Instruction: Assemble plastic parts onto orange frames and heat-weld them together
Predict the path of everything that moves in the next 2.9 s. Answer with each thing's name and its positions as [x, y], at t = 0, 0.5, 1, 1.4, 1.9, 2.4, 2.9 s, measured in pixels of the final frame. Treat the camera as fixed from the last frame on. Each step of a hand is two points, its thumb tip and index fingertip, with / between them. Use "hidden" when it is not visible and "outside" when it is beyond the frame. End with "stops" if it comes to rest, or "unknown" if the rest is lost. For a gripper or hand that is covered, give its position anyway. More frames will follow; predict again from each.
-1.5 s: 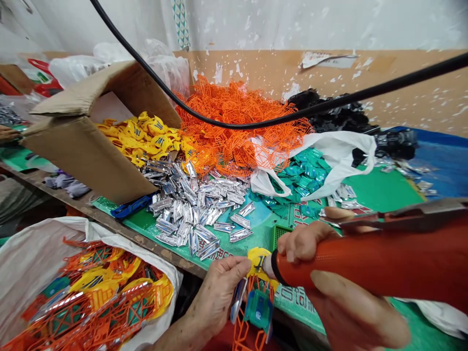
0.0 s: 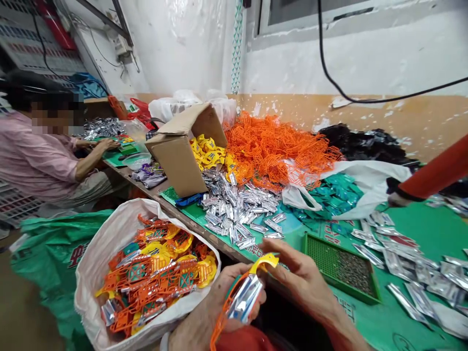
orange and yellow toy car body: [242, 295] [224, 293] hidden hidden hidden hidden hidden
white sack of toy car bodies: [146, 273] [146, 273] [146, 273] [157, 272] [143, 298] [143, 298] [164, 284]
right hand: [268, 264]/[262, 246] [240, 265]/[241, 259] [174, 255]/[185, 238] [169, 299]/[163, 274] outside/[98, 343] [110, 349]/[105, 339] [175, 291]/[170, 273]

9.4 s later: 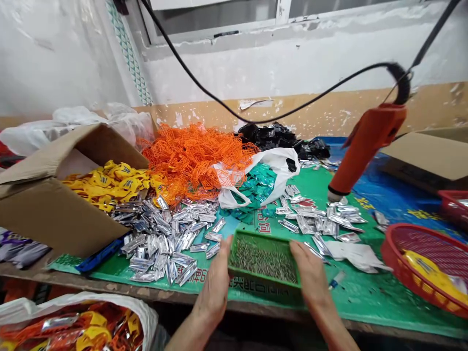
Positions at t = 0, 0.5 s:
green tray of screws: [265, 261] [251, 281]
left hand: [219, 240]/[233, 231] [210, 245]/[227, 237]

